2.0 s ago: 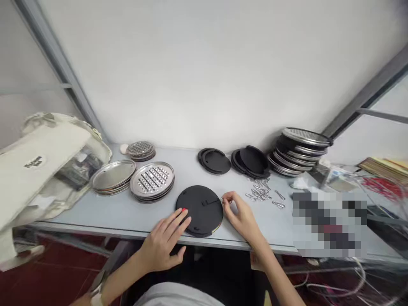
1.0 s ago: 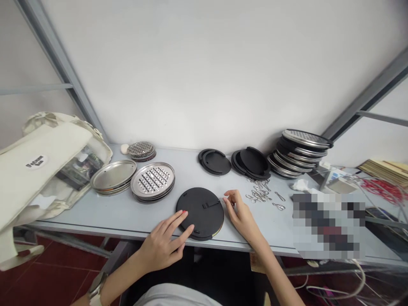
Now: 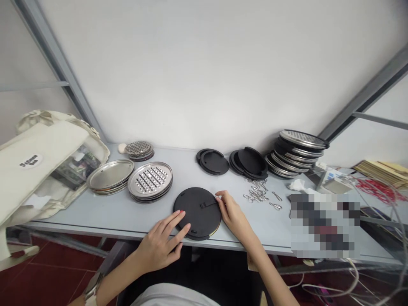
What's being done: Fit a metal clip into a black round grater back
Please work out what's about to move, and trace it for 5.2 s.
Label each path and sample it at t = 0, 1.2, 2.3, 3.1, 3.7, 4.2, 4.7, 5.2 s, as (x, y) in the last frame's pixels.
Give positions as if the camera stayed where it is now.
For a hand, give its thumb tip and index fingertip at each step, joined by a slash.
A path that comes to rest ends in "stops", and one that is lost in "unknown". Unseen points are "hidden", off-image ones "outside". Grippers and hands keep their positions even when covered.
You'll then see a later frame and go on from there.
left hand: (177, 239)/(191, 226) (178, 240)/(191, 226) (179, 240)/(191, 227) (178, 240)/(190, 226) (178, 239)/(191, 226) (174, 240)/(186, 233) (173, 241)/(191, 237) (174, 241)/(190, 237)
right hand: (219, 199)/(215, 199) (220, 202)/(215, 198) (219, 203)/(214, 199) (219, 203)/(214, 200) (222, 202)/(218, 197) (226, 199)/(226, 199) (225, 198)/(223, 199) (223, 199)/(221, 197)

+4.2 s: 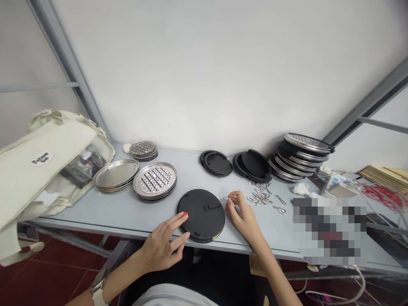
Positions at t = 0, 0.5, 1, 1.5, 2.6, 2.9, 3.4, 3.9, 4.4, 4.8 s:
right hand: (229, 200)/(229, 200) (229, 199)/(226, 201) (227, 200)/(225, 199) (225, 202)/(219, 200) (223, 203)/(217, 196) (224, 203)/(217, 197) (224, 203)/(217, 198) (224, 203)/(217, 198) (224, 203)/(217, 200) (227, 201)/(222, 196)

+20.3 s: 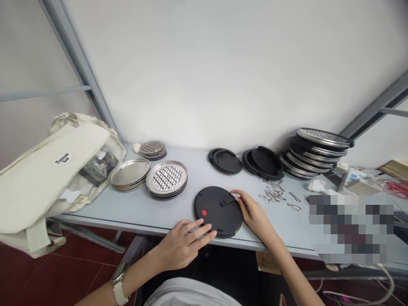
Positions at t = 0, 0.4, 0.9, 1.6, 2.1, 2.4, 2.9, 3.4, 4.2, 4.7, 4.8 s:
right hand: (238, 198)/(231, 193) (238, 198)/(231, 194) (238, 198)/(231, 194) (238, 199)/(233, 194) (239, 197)/(238, 199) (239, 198)/(239, 199) (238, 198)/(240, 201) (239, 198)/(236, 198) (240, 199)/(232, 196) (240, 197)/(233, 194) (240, 197)/(232, 192)

